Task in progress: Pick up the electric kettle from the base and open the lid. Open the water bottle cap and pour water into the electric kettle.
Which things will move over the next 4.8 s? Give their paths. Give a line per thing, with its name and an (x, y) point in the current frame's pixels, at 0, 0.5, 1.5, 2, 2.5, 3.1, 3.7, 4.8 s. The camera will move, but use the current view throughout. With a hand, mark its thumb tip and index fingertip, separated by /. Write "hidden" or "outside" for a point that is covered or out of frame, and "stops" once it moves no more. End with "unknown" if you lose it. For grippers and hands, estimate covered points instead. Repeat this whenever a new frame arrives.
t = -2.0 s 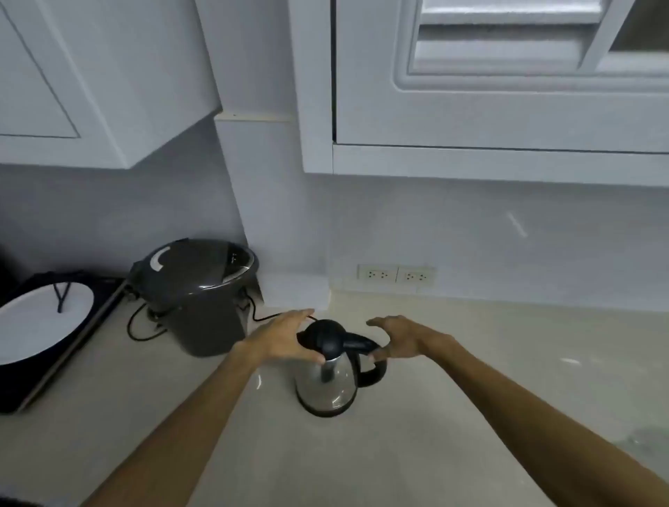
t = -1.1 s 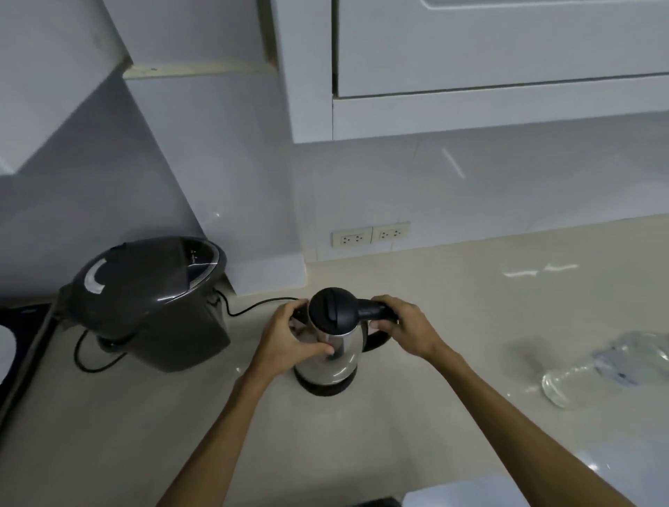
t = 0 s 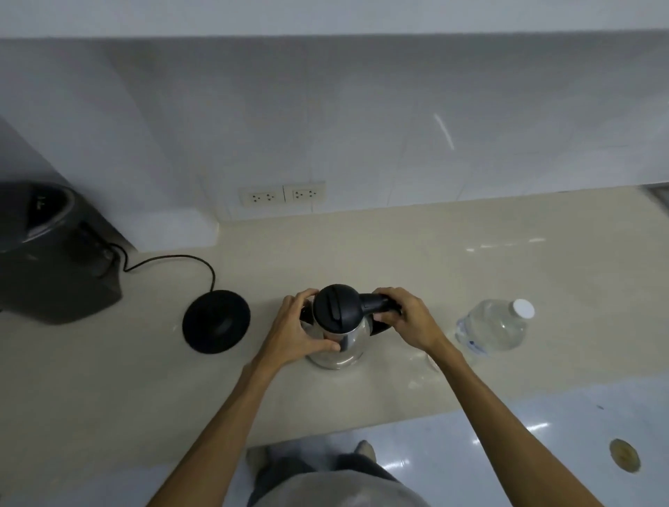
clear plastic water bottle: (485, 330) (485, 330) (485, 330) (474, 332) (469, 330) (470, 333) (467, 332) (461, 330)
white bottle cap: (523, 309) (523, 309) (523, 309) (522, 305) (516, 305) (518, 309) (555, 309) (481, 388)
left hand: (337, 352)/(320, 293) (346, 342)/(320, 281) (343, 339)/(320, 280) (518, 349)/(492, 283) (507, 348)/(497, 299) (511, 348)/(502, 301) (520, 352)/(496, 296) (477, 372)/(452, 315)
right hand: (378, 318)/(375, 297) (330, 302)/(335, 274) (399, 273)/(402, 252) (525, 295)/(531, 296) (519, 317)/(514, 309) (536, 321)/(510, 310) (559, 326)/(548, 303) (494, 355)/(515, 310)

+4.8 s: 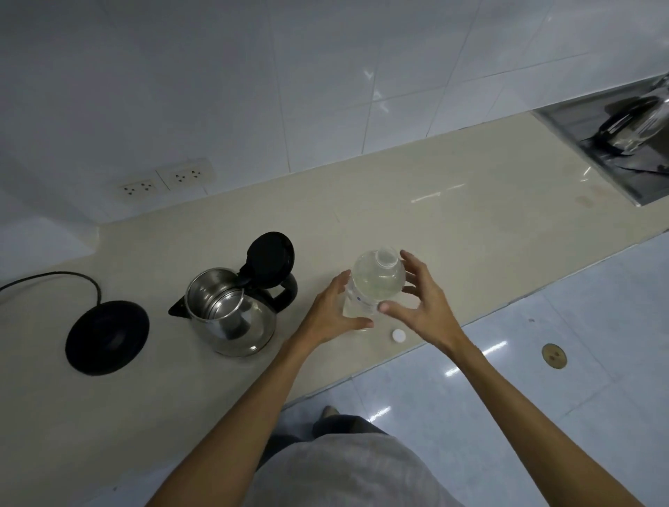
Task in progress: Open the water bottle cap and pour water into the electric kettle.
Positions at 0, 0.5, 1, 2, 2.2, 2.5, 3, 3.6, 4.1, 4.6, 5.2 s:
clear plastic water bottle: (373, 285) (352, 310) (253, 373) (243, 424) stops
left hand: (375, 325)/(352, 274) (355, 346)/(344, 317) (255, 416)/(246, 377) (216, 426)/(223, 449) (219, 428)/(229, 446) (220, 429)/(229, 447) (215, 426)/(226, 444) (214, 425)/(226, 444) (214, 426)/(225, 442) (216, 422)/(227, 440) (216, 428)/(226, 446)
right hand: (377, 306)/(398, 256) (332, 331)/(360, 276) (214, 392)/(249, 328) (201, 359)/(226, 352) (205, 362)/(224, 359) (206, 360)/(229, 358) (198, 359)/(224, 360) (203, 355)/(222, 363) stops

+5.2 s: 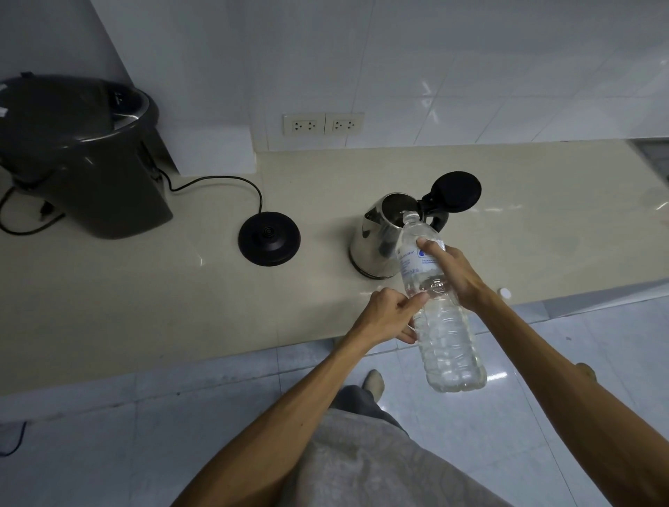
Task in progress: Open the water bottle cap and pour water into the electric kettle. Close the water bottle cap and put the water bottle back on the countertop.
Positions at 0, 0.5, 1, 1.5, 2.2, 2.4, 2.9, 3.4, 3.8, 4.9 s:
clear plastic water bottle: (438, 304) (437, 303) (438, 301) (445, 301) (442, 287) (443, 270) (503, 239) (527, 236) (528, 239) (546, 233)
white bottle cap: (505, 294) (505, 294) (505, 294) (505, 294) (505, 294) (505, 294) (505, 294) (505, 294) (505, 294) (608, 184)
left hand: (424, 297)/(413, 319) (424, 295)/(413, 318) (425, 292)/(415, 315) (432, 293)/(421, 317) (441, 291)/(429, 310) (449, 283)/(437, 293) (498, 270)/(478, 252) (514, 262)/(499, 242) (510, 265)/(501, 242) (572, 239)/(550, 196)
right hand: (420, 241)/(415, 257) (419, 239)/(416, 258) (418, 237)/(414, 258) (424, 237)/(418, 258) (423, 233)/(427, 235) (428, 224)/(437, 213) (501, 221)/(527, 189) (531, 237)/(557, 202) (534, 242)/(555, 210) (607, 195)/(599, 179)

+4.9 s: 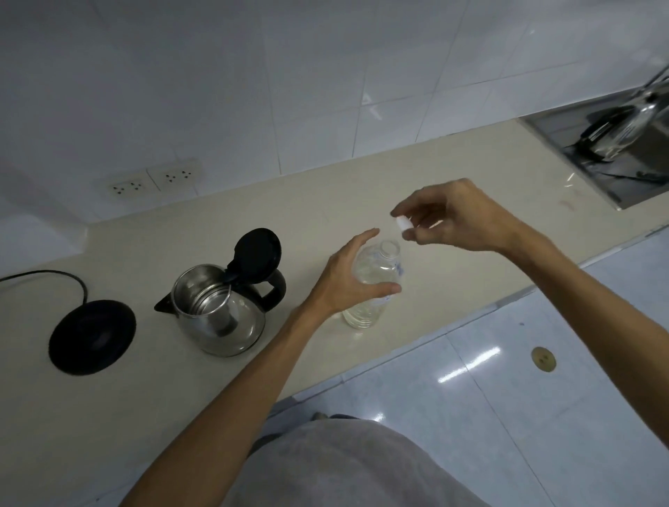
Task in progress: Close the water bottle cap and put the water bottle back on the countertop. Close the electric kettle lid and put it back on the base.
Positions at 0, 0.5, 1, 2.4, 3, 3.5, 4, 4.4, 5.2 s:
steel electric kettle with black lid and handle: (217, 310) (217, 310) (217, 310) (227, 309) (227, 313) (234, 308) (237, 309) (230, 308) (81, 304)
clear plastic water bottle: (374, 282) (375, 283) (377, 284) (394, 285) stops
white bottle cap: (405, 224) (389, 246) (386, 248) (383, 247) (383, 247) (383, 247) (383, 247) (383, 247) hidden
left hand: (397, 288)/(377, 233) (397, 282)/(382, 249) (396, 281)/(381, 243) (206, 329)/(184, 277) (201, 326)/(187, 281) (204, 328)/(183, 269) (199, 338)/(181, 270) (189, 341)/(178, 283) (6, 339)/outside
right hand: (409, 237)/(397, 217) (403, 254)/(380, 249) (376, 257)/(391, 240) (195, 272)/(199, 241) (161, 302)/(174, 282) (222, 248)/(234, 239) (264, 260)/(267, 269) (255, 258)/(240, 273) (56, 253)/(88, 264)

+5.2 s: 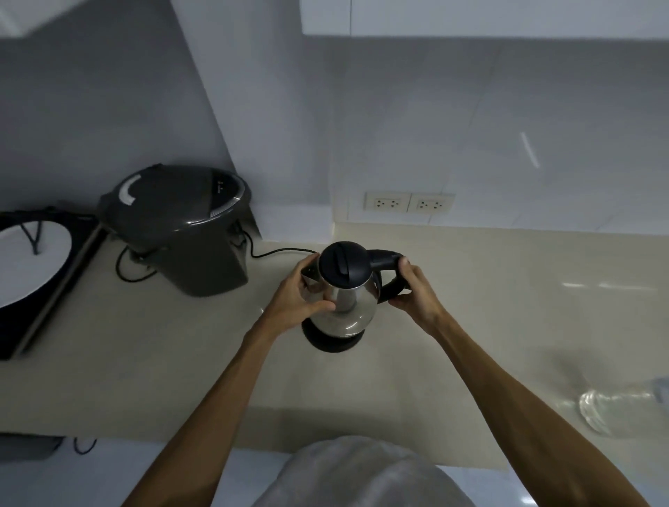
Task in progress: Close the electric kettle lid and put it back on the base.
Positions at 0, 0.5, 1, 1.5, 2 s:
steel electric kettle with black lid and handle: (343, 292) (330, 296) (335, 301) (336, 304) (337, 307)
left hand: (336, 311)/(324, 257) (316, 315)/(308, 267) (317, 323)/(314, 275) (332, 308)/(316, 282) (334, 296)/(318, 278)
right hand: (396, 258)/(386, 268) (376, 266)/(374, 278) (385, 277)/(385, 289) (384, 307)/(387, 274) (379, 312)/(384, 275)

